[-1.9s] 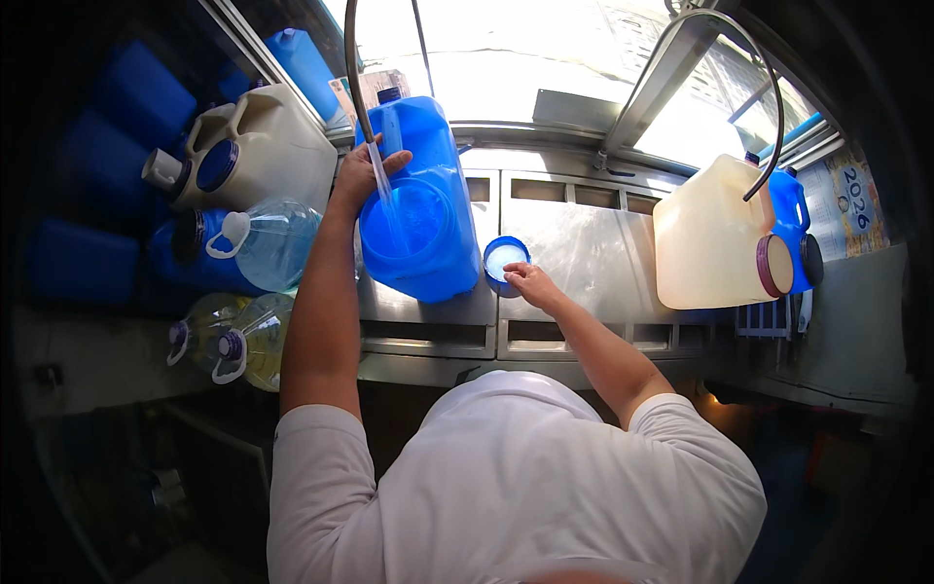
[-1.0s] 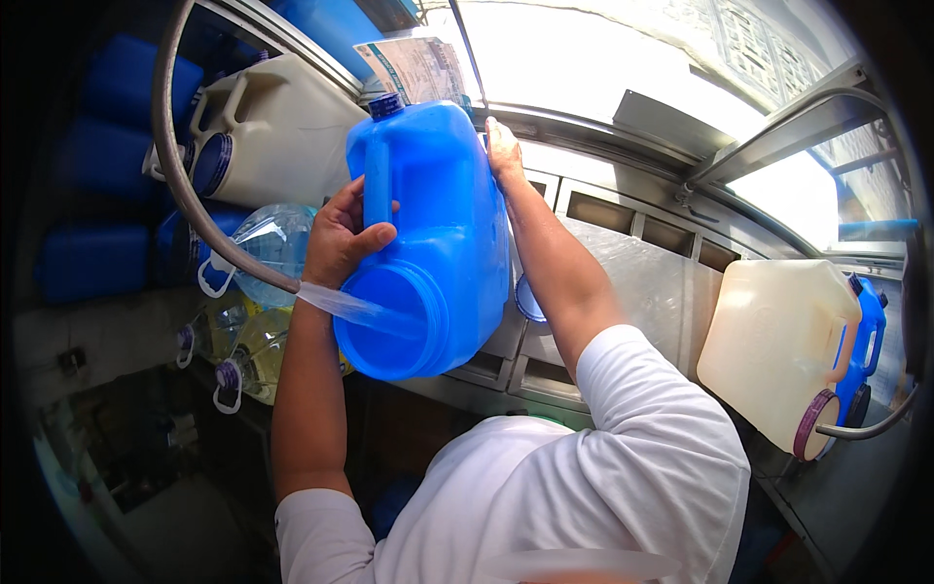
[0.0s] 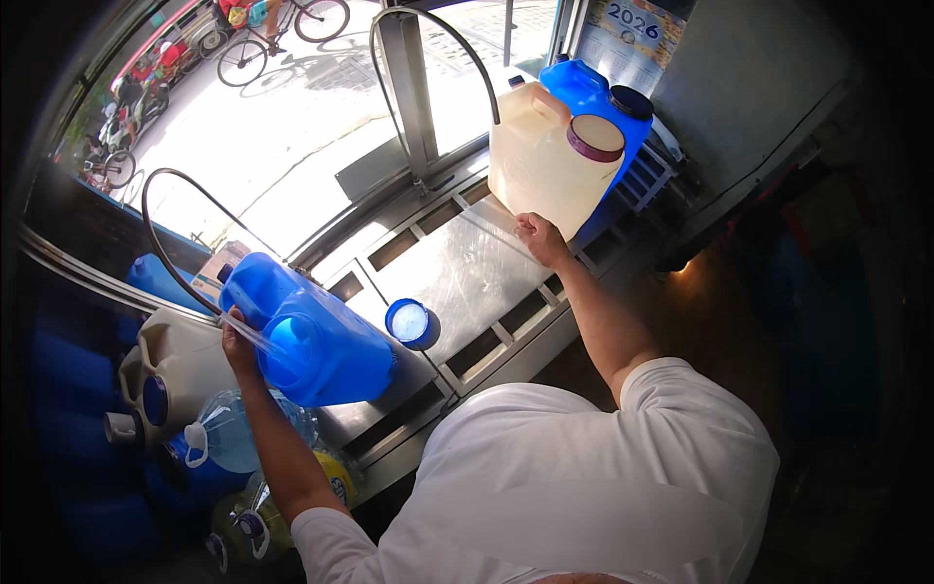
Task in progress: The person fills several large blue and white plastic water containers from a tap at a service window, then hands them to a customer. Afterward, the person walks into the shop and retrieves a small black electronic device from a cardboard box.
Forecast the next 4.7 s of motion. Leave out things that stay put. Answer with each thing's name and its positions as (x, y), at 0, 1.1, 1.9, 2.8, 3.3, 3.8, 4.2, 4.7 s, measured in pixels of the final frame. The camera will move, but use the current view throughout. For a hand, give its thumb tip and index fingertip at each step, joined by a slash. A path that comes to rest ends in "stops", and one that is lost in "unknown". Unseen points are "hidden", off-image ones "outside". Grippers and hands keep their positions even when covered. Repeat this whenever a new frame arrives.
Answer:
left hand: (232, 312)/(235, 304) (308, 355)/(241, 369) (304, 368)/(251, 374) (299, 369)/(253, 374) (309, 364)/(261, 369) (323, 364)/(266, 369) (411, 391)/(364, 401) (612, 169)/(565, 142)
right hand: (514, 231)/(518, 221) (557, 134)/(574, 109) (554, 125)/(570, 114) (555, 124)/(570, 116) (557, 123)/(572, 116) (559, 131)/(571, 123) (563, 139)/(578, 131) (572, 11)/(574, 16)

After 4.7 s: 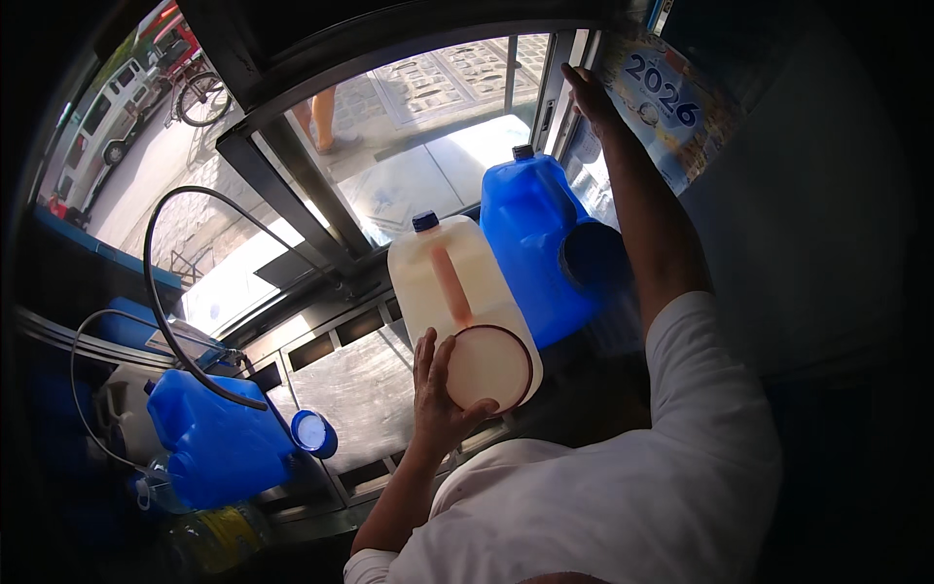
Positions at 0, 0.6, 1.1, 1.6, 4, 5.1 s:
blue water jug with blue lid: (152, 163) (152, 163) (152, 163) (469, 113) outside outside
sliding window pane: (423, 131) (393, 151) (244, 232) stops
left hand: (491, 408)/(442, 347) (481, 382)/(444, 335) (465, 287)/(433, 269) (377, 115)/(402, 124) outside outside
right hand: (558, 68)/(570, 72) (531, 41)/(514, 50) (461, 60)/(450, 74) (459, 87)/(473, 55) (824, 135)/(794, 39) outside

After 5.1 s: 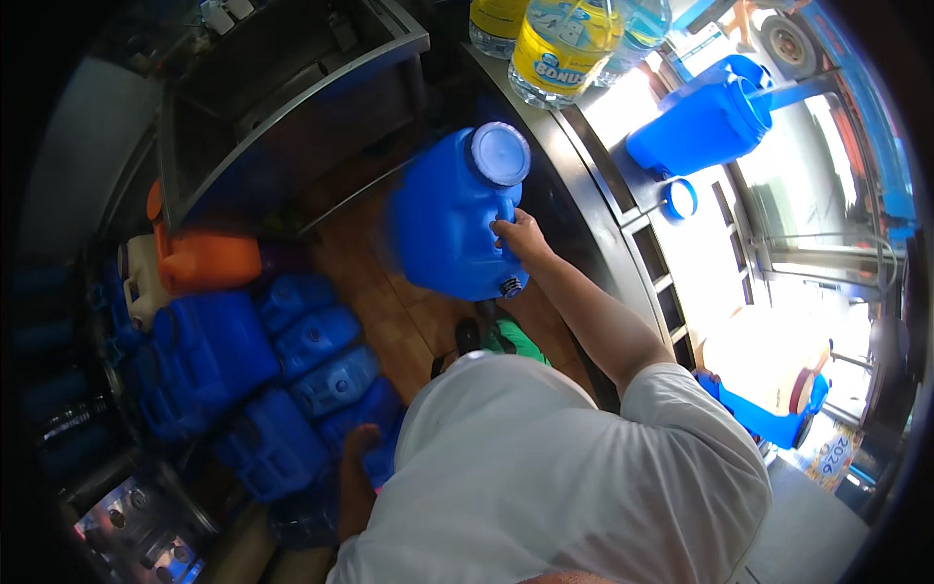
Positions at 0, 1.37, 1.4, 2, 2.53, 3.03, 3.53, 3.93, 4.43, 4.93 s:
blue water jug with blue lid: (455, 216) (477, 167) (477, 167) (477, 167) (477, 167) (477, 167) hidden hidden hidden hidden
left hand: (365, 422)/(372, 427) (390, 16)/(387, 14) outside outside outside (521, 167)/(523, 161) (671, 332)/(685, 319) (744, 402)/(772, 388) (783, 422)/(803, 396) (793, 405)/(806, 379)
right hand: (490, 225)/(495, 221) (547, 237)/(551, 234) (555, 237)/(561, 234) (518, 221)/(530, 225) (532, 263)/(544, 270) (572, 382)/(576, 387) (558, 442)/(556, 442) (651, 444)/(652, 444) (795, 433)/(799, 439) (808, 405)/(810, 409)

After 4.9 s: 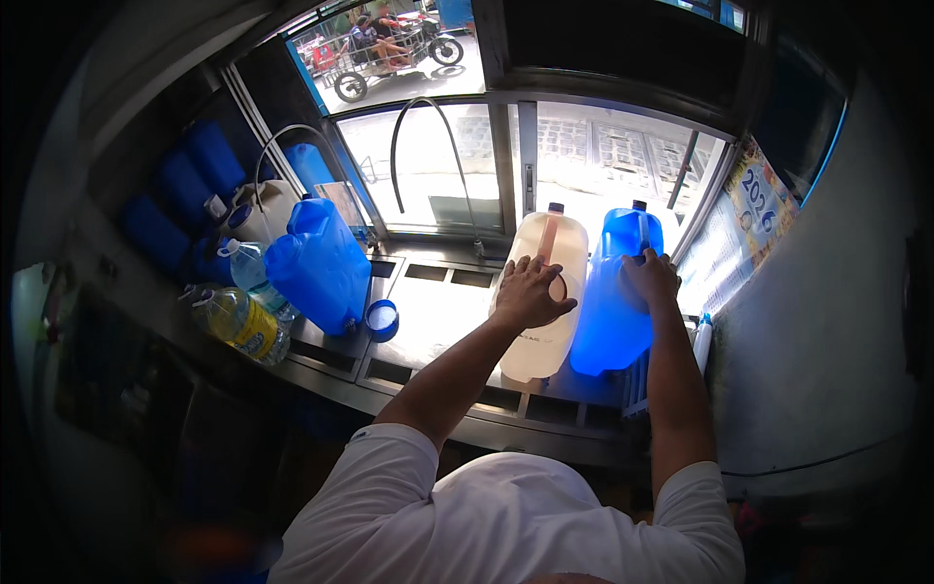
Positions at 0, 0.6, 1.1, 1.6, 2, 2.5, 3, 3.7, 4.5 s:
sliding window pane: (430, 168) (430, 168) (430, 168) (430, 168) (430, 168) (430, 168) (449, 169) (484, 185) (484, 185)
left hand: (570, 303)/(556, 267) (574, 307)/(557, 266) (560, 329)/(560, 271) (557, 325)/(566, 275) (562, 324)/(561, 276) (566, 312)/(557, 282) (563, 305)/(556, 278) (360, 453)/(353, 455) (314, 403)/(314, 408)
right hand: (626, 259)/(651, 250) (626, 289)/(652, 278) (640, 265)/(665, 256) (642, 265)/(660, 252) (639, 262)/(659, 253) (560, 170)/(557, 151) (544, 137)/(535, 123) (608, 188)/(618, 176) (561, 299)/(596, 269)

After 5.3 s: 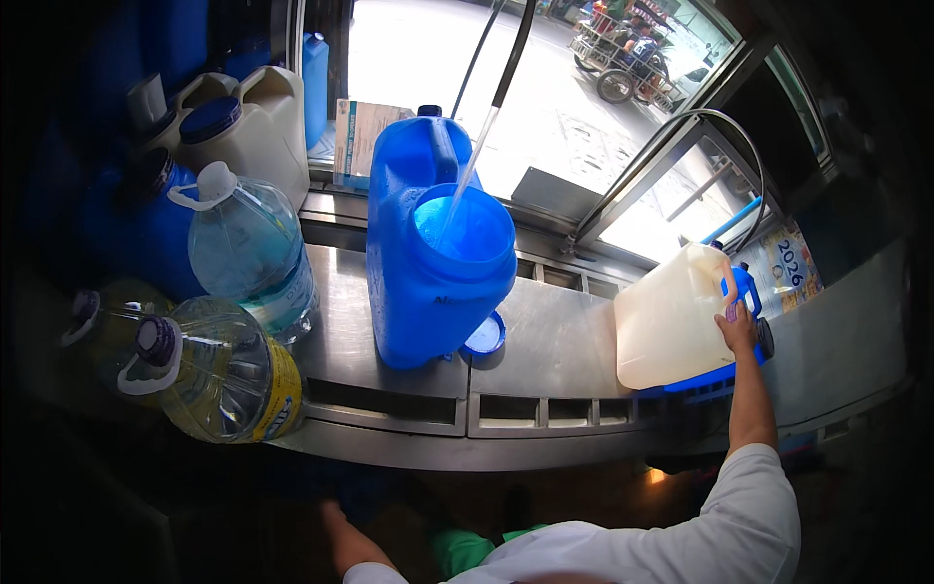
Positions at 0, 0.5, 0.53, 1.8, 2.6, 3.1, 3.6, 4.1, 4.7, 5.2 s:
blue water jug with blue lid: hidden (344, 551) (343, 563) outside hidden hidden hidden hidden hidden hidden
left hand: (327, 482)/(324, 483) outside/(340, 583) outside unknown
right hand: (717, 319)/(741, 298) (709, 308)/(728, 291) (711, 307)/(727, 291) (567, 507)/(572, 499) (548, 471)/(553, 463) (721, 317)/(737, 305) (718, 318)/(733, 305) (717, 306)/(727, 306) (698, 281)/(703, 277) (710, 267)/(715, 268)

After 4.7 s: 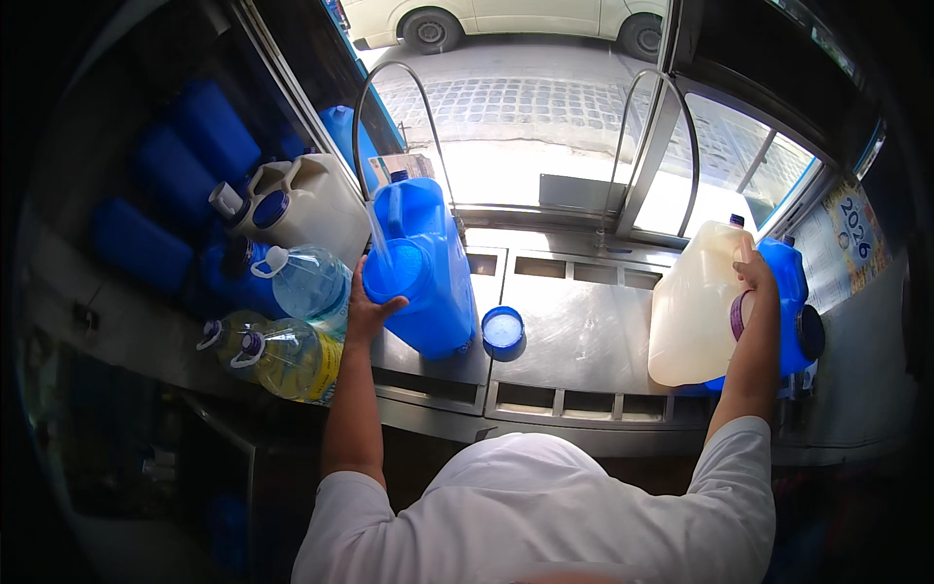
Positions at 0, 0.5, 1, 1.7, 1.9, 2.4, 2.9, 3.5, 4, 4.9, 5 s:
blue screw cap: (502, 328) (502, 328) (502, 328) (502, 328) (502, 328) (502, 328) (502, 328) (503, 332) (509, 346) (507, 369) (502, 367)
left hand: (405, 304)/(364, 256) (406, 303)/(364, 261) (403, 306)/(364, 260) (402, 308)/(365, 263) (405, 305)/(363, 260) (401, 309)/(365, 263) (405, 313)/(365, 264) (405, 312)/(364, 262) (409, 314)/(366, 263) (406, 309)/(367, 266) (399, 309)/(364, 278)
right hand: (734, 263)/(745, 258) (739, 246)/(751, 246) (735, 251)/(747, 245) (735, 255)/(744, 249) (742, 253)/(754, 237) (430, 261)/(430, 240) (424, 252)/(421, 238) (516, 330)/(524, 317) (531, 341)/(531, 333) (525, 372)/(527, 357) (522, 371)/(524, 354)

